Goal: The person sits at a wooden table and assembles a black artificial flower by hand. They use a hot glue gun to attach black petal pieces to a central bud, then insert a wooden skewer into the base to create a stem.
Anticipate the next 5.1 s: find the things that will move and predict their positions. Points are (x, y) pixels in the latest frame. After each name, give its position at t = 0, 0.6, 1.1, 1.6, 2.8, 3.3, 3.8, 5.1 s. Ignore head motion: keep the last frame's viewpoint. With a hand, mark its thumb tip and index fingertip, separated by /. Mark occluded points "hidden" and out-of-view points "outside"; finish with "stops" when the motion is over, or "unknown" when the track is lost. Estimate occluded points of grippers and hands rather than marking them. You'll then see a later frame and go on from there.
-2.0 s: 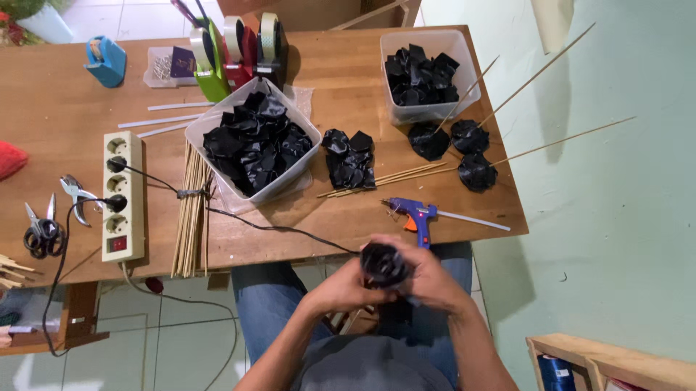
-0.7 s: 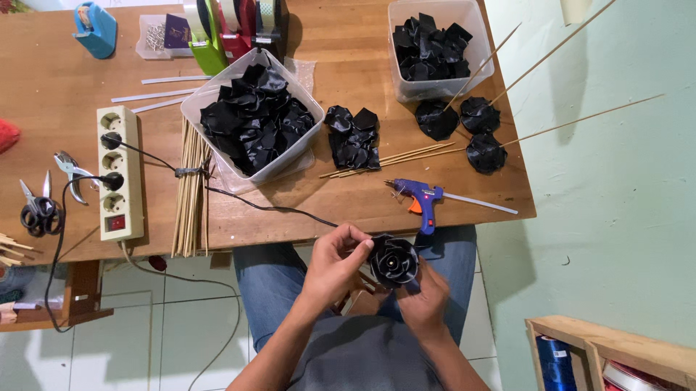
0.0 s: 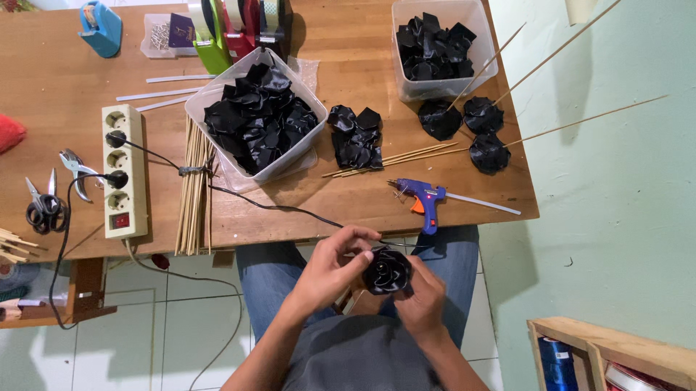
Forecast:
black rose on a wooden skewer: (387, 270) (388, 271) (384, 269) (375, 268) (350, 234) (309, 215) (311, 210) (313, 194)
black satin petal: hidden hidden hidden hidden hidden hidden (372, 147) (362, 209)
left hand: (370, 253)/(379, 241) (368, 275)/(380, 262) (370, 266)/(378, 249) (379, 250)/(379, 257) (350, 253)/(354, 254) (321, 234)/(328, 238) (329, 226)/(335, 227) (350, 206)/(349, 202)
right hand: (388, 273)/(390, 263) (393, 274)/(393, 261) (381, 275)/(392, 261) (378, 270)/(383, 258) (351, 260)/(354, 258) (361, 168)/(359, 155) (387, 144)/(386, 135) (423, 211)/(441, 209)

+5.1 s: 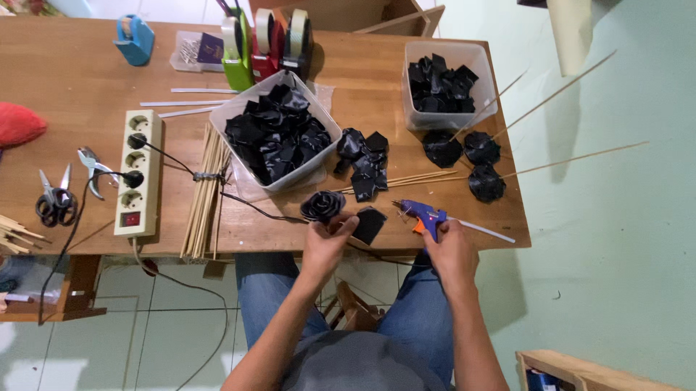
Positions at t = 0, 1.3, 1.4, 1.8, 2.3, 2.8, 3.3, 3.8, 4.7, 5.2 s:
black rose on a wooden skewer: (323, 206) (332, 210) (331, 210) (327, 209) (329, 210) (332, 211) (338, 215) (355, 228) (399, 279) (544, 233)
blue hot glue gun: (425, 214) (412, 259) (413, 259) (419, 263) (425, 261) (435, 253) (437, 251) (436, 249) (420, 218) (420, 218)
black satin petal: (369, 225) (378, 231) (378, 231) (374, 231) (376, 232) (377, 234) (379, 237) (386, 244) (411, 331) (377, 275)
left hand: (358, 221)/(356, 217) (366, 228)/(366, 224) (367, 228)/(367, 223) (364, 225)/(363, 219) (363, 226)/(365, 221) (367, 229)/(369, 225) (368, 231)/(371, 225) (374, 241)/(366, 246) (407, 314)/(412, 288) (371, 265)/(374, 268)
right hand: (425, 232)/(441, 232) (396, 261)/(406, 272) (400, 260)/(405, 272) (407, 266)/(414, 278) (414, 262)/(419, 277) (423, 256)/(430, 272) (425, 253)/(432, 268) (422, 249)/(429, 256) (390, 300)/(377, 267) (504, 241)/(519, 232)

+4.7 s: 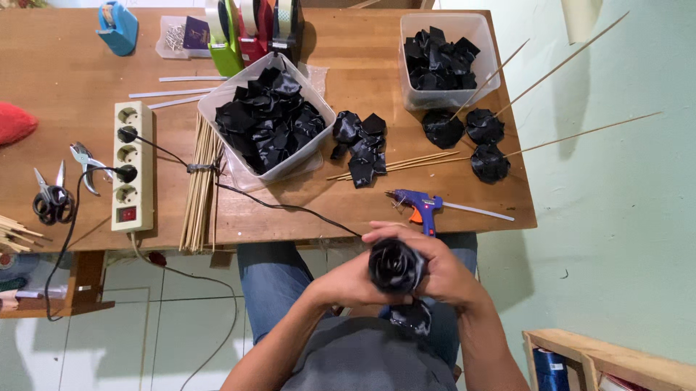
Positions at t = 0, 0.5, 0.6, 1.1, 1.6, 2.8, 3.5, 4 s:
black rose on a wooden skewer: (396, 266) (548, 213) (493, 230) (412, 263) (398, 261) (380, 257) (373, 271) (380, 271)
black satin petal: (410, 317) (376, 261) (372, 247) (385, 238) (383, 242) hidden hidden hidden
left hand: (405, 301)/(411, 274) (370, 251)/(373, 254) (363, 238)/(366, 241) (371, 233)/(368, 242) (373, 245)/(376, 246) (371, 254)/(377, 252) (373, 247)/(374, 255) (384, 272)/(389, 260)
right hand: (386, 288)/(372, 254) (505, 223)/(521, 214) (467, 245)/(489, 221) (412, 272)/(421, 287) (400, 264)/(398, 256) (389, 260)/(394, 248) (373, 272)/(377, 253) (380, 274)/(380, 275)

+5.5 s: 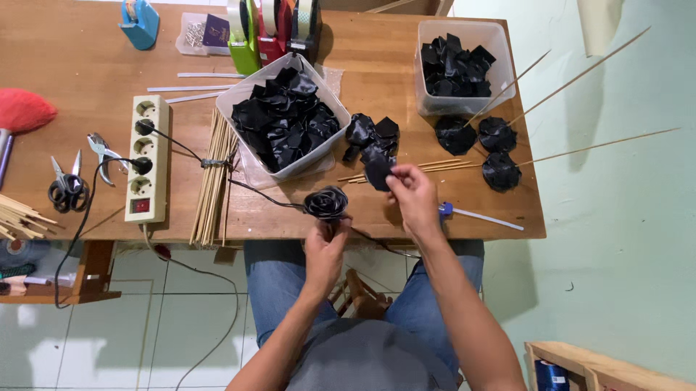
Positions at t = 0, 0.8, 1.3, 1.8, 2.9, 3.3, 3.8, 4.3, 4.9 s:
black rose on a wooden skewer: (325, 204) (346, 200) (351, 201) (354, 202) (350, 202) (367, 215) (368, 235) (403, 273) (531, 251)
blue hot glue gun: (444, 211) (436, 211) (461, 225) (422, 248) (441, 239) (437, 234) (428, 209) stops
black satin petal: (378, 174) (383, 218) (383, 225) (384, 225) (380, 227) (386, 237) (401, 269) (417, 317) (375, 264)
left hand: (347, 222)/(349, 218) (365, 213)/(366, 220) (361, 224)/(364, 224) (365, 228)/(366, 228) (362, 224)/(358, 235) (374, 229)/(364, 242) (388, 259)/(385, 248) (401, 299)/(412, 271) (364, 252)/(367, 259)
right hand: (388, 178)/(392, 171) (434, 232)/(447, 223) (449, 243)/(440, 235) (407, 258)/(414, 264) (430, 244)/(437, 258) (428, 240)/(434, 253) (441, 221)/(447, 218) (403, 289)/(391, 274) (489, 262)/(499, 247)

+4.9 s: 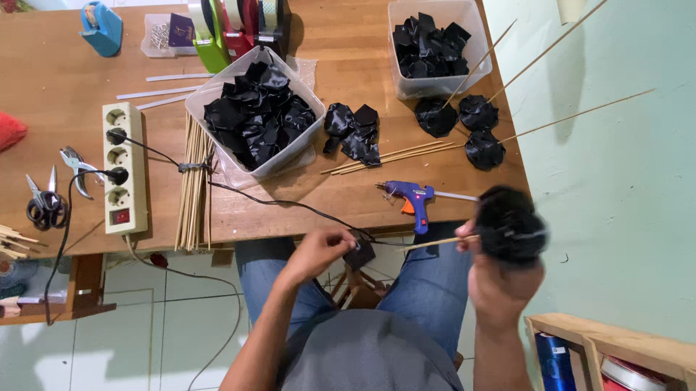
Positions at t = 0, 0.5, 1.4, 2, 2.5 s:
black rose on a wooden skewer: (510, 226) (395, 255) (381, 250) (385, 252) (388, 253)
black satin petal: (358, 253) (363, 232) (368, 231) hidden hidden
left hand: (351, 242)/(354, 249) (353, 222)/(354, 225) (365, 229)/(369, 226) (361, 251)/(383, 224) (372, 245)/(390, 224)
right hand: (470, 241)/(479, 225) (393, 273)/(396, 258) (379, 253)/(385, 261) (381, 258)/(389, 266) (381, 265)/(390, 263)

